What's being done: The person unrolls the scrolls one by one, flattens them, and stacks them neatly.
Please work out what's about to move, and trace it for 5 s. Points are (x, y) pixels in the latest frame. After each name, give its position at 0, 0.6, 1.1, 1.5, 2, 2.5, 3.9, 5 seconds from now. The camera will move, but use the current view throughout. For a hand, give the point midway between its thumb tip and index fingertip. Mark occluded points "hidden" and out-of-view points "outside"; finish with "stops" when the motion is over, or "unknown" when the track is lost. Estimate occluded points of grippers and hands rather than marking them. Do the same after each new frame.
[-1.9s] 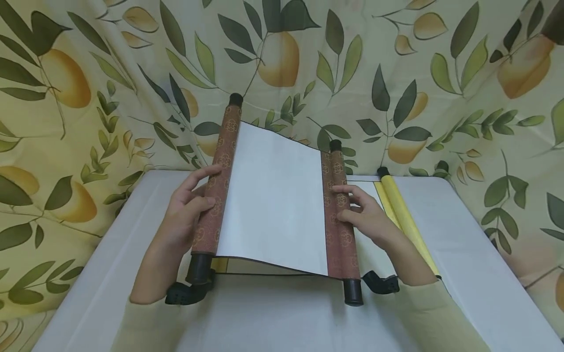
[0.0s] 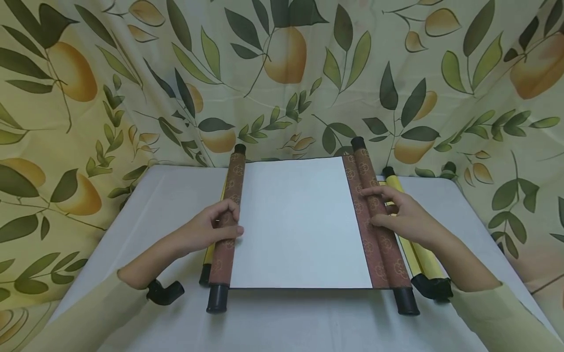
reddish-brown patterned scroll: (299, 223) (299, 225) (298, 225) (298, 226) (298, 225) (296, 225) (290, 230) (288, 229)
left hand: (250, 226) (246, 226) (242, 223) (238, 227) (238, 226) (234, 225) (220, 228) (214, 230)
right hand: (374, 207) (379, 207) (383, 206) (384, 207) (386, 206) (387, 206) stops

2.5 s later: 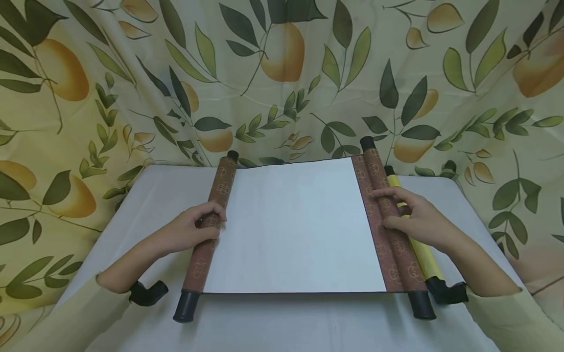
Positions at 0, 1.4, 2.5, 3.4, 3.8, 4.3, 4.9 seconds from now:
reddish-brown patterned scroll: (294, 227) (288, 232) (286, 231) (283, 233) stops
left hand: (231, 227) (217, 231) (211, 232) (203, 226) (201, 225) (194, 222) (193, 223)
right hand: (387, 208) (387, 213) (387, 212) (391, 213) (394, 216) stops

